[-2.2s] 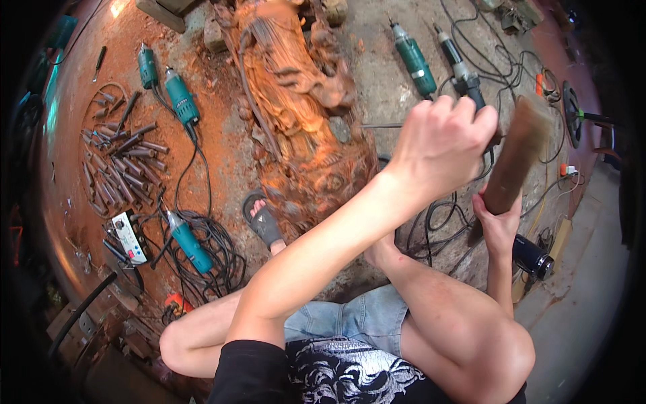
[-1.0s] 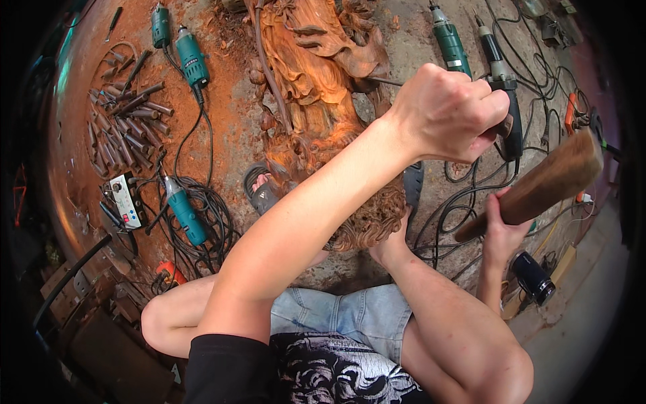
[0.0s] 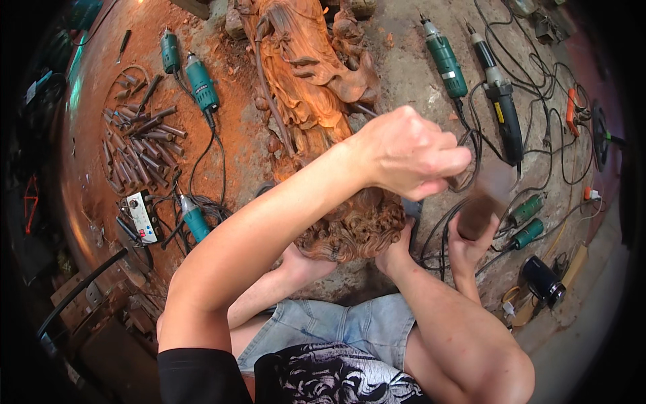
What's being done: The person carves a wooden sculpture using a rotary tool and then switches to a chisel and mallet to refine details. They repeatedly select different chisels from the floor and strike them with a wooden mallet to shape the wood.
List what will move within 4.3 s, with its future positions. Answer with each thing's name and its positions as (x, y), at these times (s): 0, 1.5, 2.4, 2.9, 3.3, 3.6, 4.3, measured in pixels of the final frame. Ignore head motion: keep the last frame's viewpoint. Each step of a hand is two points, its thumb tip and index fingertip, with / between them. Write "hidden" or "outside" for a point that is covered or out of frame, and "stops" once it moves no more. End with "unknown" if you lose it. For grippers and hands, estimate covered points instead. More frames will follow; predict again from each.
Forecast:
wooden club mallet: (481, 207) (506, 246) (470, 217) (458, 209) (450, 193) (437, 195) hidden
narrow steel chisel: (409, 144) (406, 151) (397, 153) (388, 146) hidden hidden hidden
left hand: (432, 179)/(441, 160) (435, 167)/(431, 162) (427, 176)/(427, 168) (416, 179)/(423, 169) (365, 209)/(342, 211) (287, 174)/(277, 161) (340, 164)/(302, 124)
right hand: (460, 217)/(483, 209) (473, 212)/(496, 200) (480, 214)/(503, 210) (471, 212)/(493, 199) (444, 232)/(460, 204) (427, 227)/(451, 202) (432, 261)/(432, 242)

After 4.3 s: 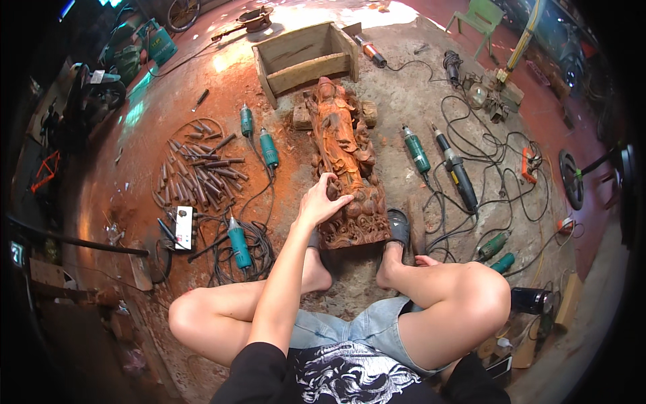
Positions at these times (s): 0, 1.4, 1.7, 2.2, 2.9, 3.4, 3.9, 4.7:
narrow steel chisel: hidden (334, 182) (288, 125) (289, 186) (316, 226) (319, 225) (321, 219) (328, 75)
left hand: (352, 197)/(334, 177) (342, 194)/(330, 179) (299, 120)/(299, 125) (277, 171)/(282, 178) (308, 206)/(322, 207) (303, 199)/(317, 201) (303, 194)/(317, 196) (324, 60)/(325, 66)
right hand: (415, 279)/(415, 268) (374, 244)/(359, 222) (397, 197)/(380, 185) (414, 236)/(407, 231) (392, 204)/(393, 207) (391, 205)/(380, 212) (414, 234)/(415, 227) (416, 160)/(408, 156)

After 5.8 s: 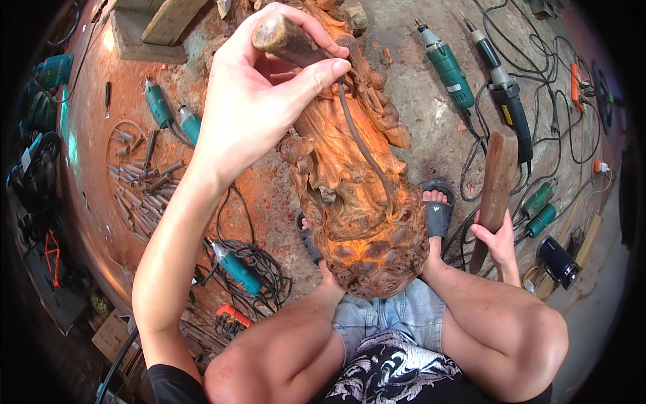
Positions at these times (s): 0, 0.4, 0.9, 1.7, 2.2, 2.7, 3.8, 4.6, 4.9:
wooden club mallet: (495, 194) (525, 142) hidden outside (485, 25) (498, 24) (517, 86) (452, 189) (463, 198)
narrow steel chisel: (301, 48) (309, 35) (324, 50) (336, 47) (324, 45) (313, 43) hidden hidden hidden
left hand: (333, 67)/(322, 41) (348, 54)/(332, 34) (349, 69)/(340, 52) (359, 67)/(355, 52) (362, 82)/(358, 64) (348, 58)/(338, 40) (370, 106)/(367, 87) (207, 204)/(209, 191) (187, 188)/(186, 177)
right hand: (472, 223)/(487, 197) (515, 205)/(535, 154) unknown

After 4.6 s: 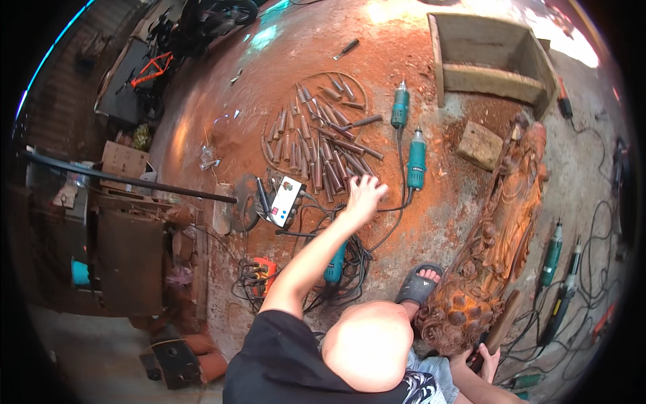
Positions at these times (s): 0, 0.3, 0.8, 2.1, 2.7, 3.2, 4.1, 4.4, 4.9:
wooden club mallet: (499, 328) (499, 340) (496, 342) (496, 341) (496, 339) (497, 339) (495, 336) (495, 336) (488, 332)
left hand: (371, 196)/(382, 191) (359, 170)/(366, 164) (328, 191)/(324, 186) (364, 175)/(361, 162) (339, 178)/(341, 175) (352, 187)/(344, 188) (356, 179)/(350, 185) (353, 181)/(345, 182) (343, 132)/(352, 128)
right hand: (482, 344)/(487, 341) (483, 344)/(493, 334) (482, 349)/(491, 339) (481, 348)/(492, 339) (481, 346)/(493, 336) (480, 349)/(491, 338) (477, 348)/(490, 337) (476, 347)/(489, 339) (469, 346)/(484, 337)

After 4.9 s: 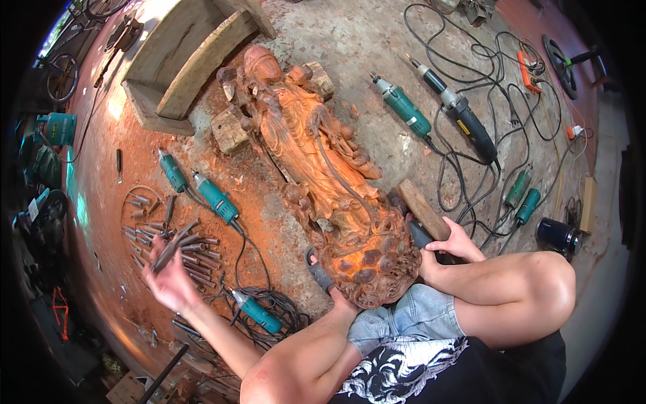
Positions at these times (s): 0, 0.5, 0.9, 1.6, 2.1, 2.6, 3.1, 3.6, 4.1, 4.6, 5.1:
wooden club mallet: (429, 217) (428, 218) (458, 184) (427, 162) (396, 135) (296, 165) (374, 96) (371, 145) (342, 156) (317, 142) (367, 154)
flat-tipped steel chisel: (174, 247) (276, 188) (294, 192) (294, 193) hidden hidden hidden hidden hidden hidden hidden
left hand: (144, 267)/(145, 257) (264, 184)/(254, 187) (308, 190)/(294, 193) (309, 190)/(286, 190) (314, 197)/(295, 185) (307, 195)/(288, 185) (310, 202)/(290, 193) (317, 209)/(278, 197) (315, 208)/(285, 196) (306, 198)/(291, 188) (299, 199)/(300, 196)
right hand: (427, 248)/(433, 221) (426, 247)/(433, 221) (466, 217)/(473, 179) (462, 201)/(460, 148) (327, 190)/(285, 166) (250, 225)/(238, 191) (304, 195)/(300, 180) (341, 160)/(292, 147) (303, 193)/(283, 176) (268, 199)/(279, 193) (410, 135)/(360, 107)

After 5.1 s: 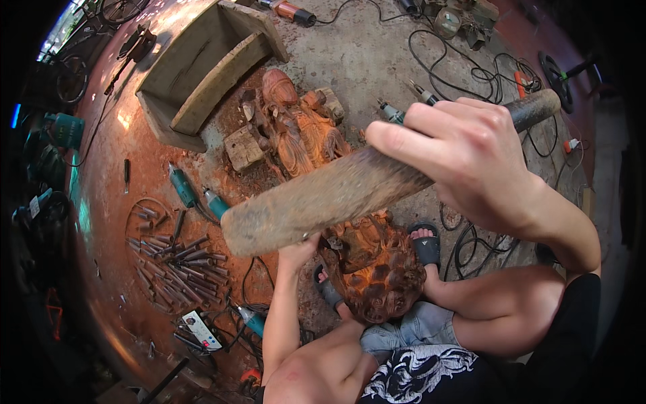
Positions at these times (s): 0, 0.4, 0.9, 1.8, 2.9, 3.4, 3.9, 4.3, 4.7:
wooden club mallet: (389, 174) (397, 157) (398, 165) (320, 198) (447, 230) (431, 226) (445, 226) (491, 220) (465, 258)
slim steel gouge: hidden hidden hidden hidden hidden hidden (334, 258) (348, 235) (351, 233)
left hand: (312, 217)/(313, 214) (325, 218)/(321, 223) (326, 221)/(326, 225) (297, 207)/(294, 202) (208, 288)/(203, 283) (210, 299)/(206, 290) (350, 273)/(344, 270) (359, 243)/(353, 252) (370, 240)/(360, 234)
right hand: (424, 158)/(386, 134) (453, 147)/(414, 115) (452, 158)/(420, 129) (333, 195)/(284, 178) (445, 256)/(441, 236) (433, 260)/(430, 232) (448, 260)/(452, 223) (522, 229)/(506, 191) (497, 248)/(473, 231)

